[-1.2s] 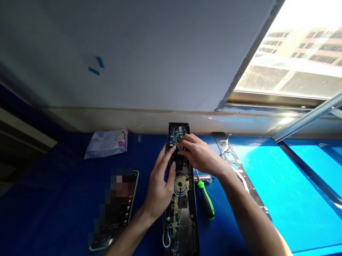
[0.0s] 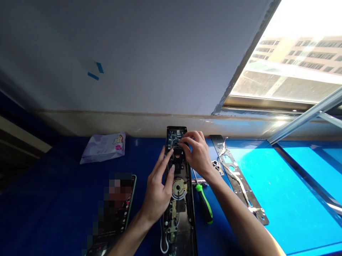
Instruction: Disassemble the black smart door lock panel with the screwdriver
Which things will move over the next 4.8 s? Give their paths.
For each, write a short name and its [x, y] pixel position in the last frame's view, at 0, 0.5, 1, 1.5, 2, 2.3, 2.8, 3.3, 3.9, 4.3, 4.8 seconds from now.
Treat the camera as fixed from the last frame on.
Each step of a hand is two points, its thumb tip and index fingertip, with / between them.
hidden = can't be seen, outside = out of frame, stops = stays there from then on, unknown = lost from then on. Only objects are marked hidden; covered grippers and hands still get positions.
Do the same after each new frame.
short thin connector cable: [179, 144] [208, 148] [208, 167] stops
left hand: [173, 166]/[173, 150] [187, 171]/[193, 160] [214, 185]/[213, 185] [202, 172]/[207, 168] [177, 165]/[184, 152] [176, 163]/[182, 151] [171, 160]/[171, 144] unknown
right hand: [180, 141]/[180, 142] [207, 143]/[208, 141] [211, 161]/[210, 154] [209, 162]/[209, 161] [188, 163]/[187, 161] [192, 161]/[185, 160] [188, 161]/[182, 159] [176, 165]/[181, 165] [207, 157]/[197, 148] [211, 161]/[209, 160] [203, 160]/[209, 157]

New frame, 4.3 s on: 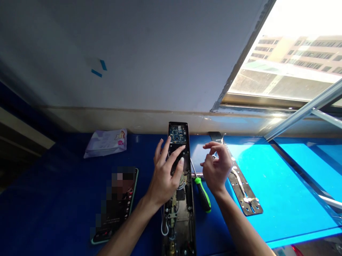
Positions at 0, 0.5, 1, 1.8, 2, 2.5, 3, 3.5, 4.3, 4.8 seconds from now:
green and black screwdriver: [199, 185] [199, 185] [199, 185] [214, 141] [209, 127] [193, 137] [193, 139] [198, 143] [203, 154] [204, 154]
left hand: [179, 160]/[184, 147] [180, 161]/[186, 149] [183, 163]/[188, 152] [168, 153]/[169, 141] [163, 150]/[165, 141] [167, 152]/[169, 142] [178, 162]/[185, 156] [179, 163]/[185, 156] [181, 162]/[183, 149] [180, 162]/[182, 150]
right hand: [209, 155]/[207, 153] [201, 154]/[207, 151] [197, 173]/[199, 169] [213, 145]/[215, 141] [207, 128]/[215, 117] [190, 135]/[193, 124] [190, 137]/[193, 130] [189, 133]/[201, 138] [199, 144]/[185, 135] [195, 140]/[189, 135]

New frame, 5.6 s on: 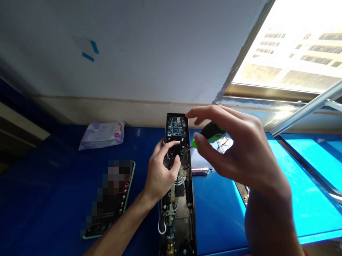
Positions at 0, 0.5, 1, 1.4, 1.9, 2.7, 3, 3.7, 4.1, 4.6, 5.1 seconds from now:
green and black screwdriver: [201, 140] [204, 137] [202, 138] [204, 138] [203, 137] [204, 138] [204, 138] [213, 133] [242, 128] [248, 141] [246, 129]
small black screw: hidden hidden hidden hidden hidden hidden hidden [186, 152] [188, 154] [201, 163] [211, 169]
left hand: [177, 155]/[180, 142] [177, 154]/[179, 143] [177, 154]/[179, 143] [176, 154]/[180, 144] [175, 153]/[180, 145] [175, 153]/[180, 144] [176, 154]/[179, 142] [183, 156]/[185, 150] [184, 154]/[186, 154] [205, 161]/[206, 160] [191, 148]/[196, 140]
right hand: [197, 136]/[186, 121] [204, 133]/[190, 114] [201, 139]/[188, 117] [204, 132]/[190, 112] [203, 137]/[188, 113] [203, 133]/[190, 115] [193, 135]/[190, 119] [211, 130]/[204, 107] [240, 127]/[239, 95] [244, 134]/[233, 118] [243, 125]/[239, 102]

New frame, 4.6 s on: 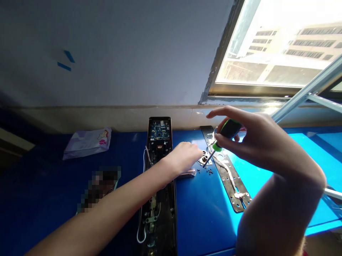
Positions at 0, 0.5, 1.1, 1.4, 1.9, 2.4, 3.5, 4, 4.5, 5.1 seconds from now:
green and black screwdriver: [220, 142] [212, 131] [150, 132] [141, 136] [138, 139] [136, 141] [144, 145] [146, 142] [144, 147] [148, 145]
small black screw: [185, 166] [198, 172] stops
left hand: [192, 163]/[192, 162] [172, 152]/[177, 144] [153, 166]/[152, 148] [153, 168]/[154, 152] [152, 169]/[156, 158] [152, 169]/[155, 156] [154, 170]/[153, 152] stops
right hand: [216, 136]/[206, 120] [209, 128]/[204, 105] [144, 131]/[148, 107] [137, 134]/[132, 111] [132, 140]/[131, 122] [133, 141]/[129, 133] [143, 138]/[128, 122] [136, 140]/[132, 130] [145, 141]/[121, 117] [135, 138]/[135, 135]

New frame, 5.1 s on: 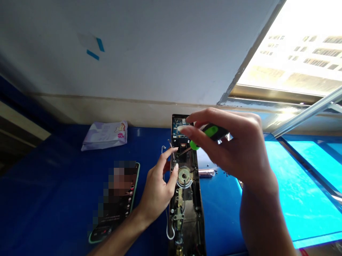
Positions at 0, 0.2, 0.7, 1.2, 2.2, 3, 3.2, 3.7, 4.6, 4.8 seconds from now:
green and black screwdriver: [199, 141] [200, 141] [198, 143] [201, 142] [202, 142] [216, 142] [224, 139] [257, 143] [258, 143] [254, 141]
left hand: [178, 165]/[177, 149] [177, 165]/[177, 149] [178, 165]/[177, 149] [178, 165]/[177, 149] [178, 165]/[178, 149] [180, 166]/[183, 164] [179, 165]/[183, 165] [212, 158]/[212, 165] [211, 168]/[211, 163] [210, 163]/[213, 168]
right hand: [186, 133]/[184, 129] [197, 131]/[184, 121] [196, 137]/[180, 124] [200, 134]/[183, 112] [201, 136]/[186, 117] [217, 134]/[210, 109] [226, 131]/[223, 106] [253, 136]/[241, 121] stops

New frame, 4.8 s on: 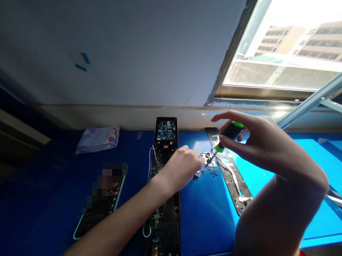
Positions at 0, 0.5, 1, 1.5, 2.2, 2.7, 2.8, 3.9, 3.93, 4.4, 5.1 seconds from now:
green and black screwdriver: [222, 143] [195, 124] [182, 120] [181, 124] [175, 129] [168, 133] [166, 133] [170, 137] [171, 137] [172, 139] [174, 137]
left hand: [194, 165]/[196, 170] [159, 152]/[159, 139] [155, 156]/[156, 140] [153, 157]/[152, 142] [158, 159]/[162, 149] [160, 160]/[167, 151] stops
right hand: [218, 139]/[210, 126] [196, 116]/[201, 91] [180, 117]/[184, 105] [178, 122]/[179, 109] [171, 127]/[171, 113] [166, 132]/[165, 117] [164, 133]/[162, 118] [169, 130]/[157, 120] [170, 129]/[159, 121] [174, 131]/[157, 117] [174, 133]/[161, 117]

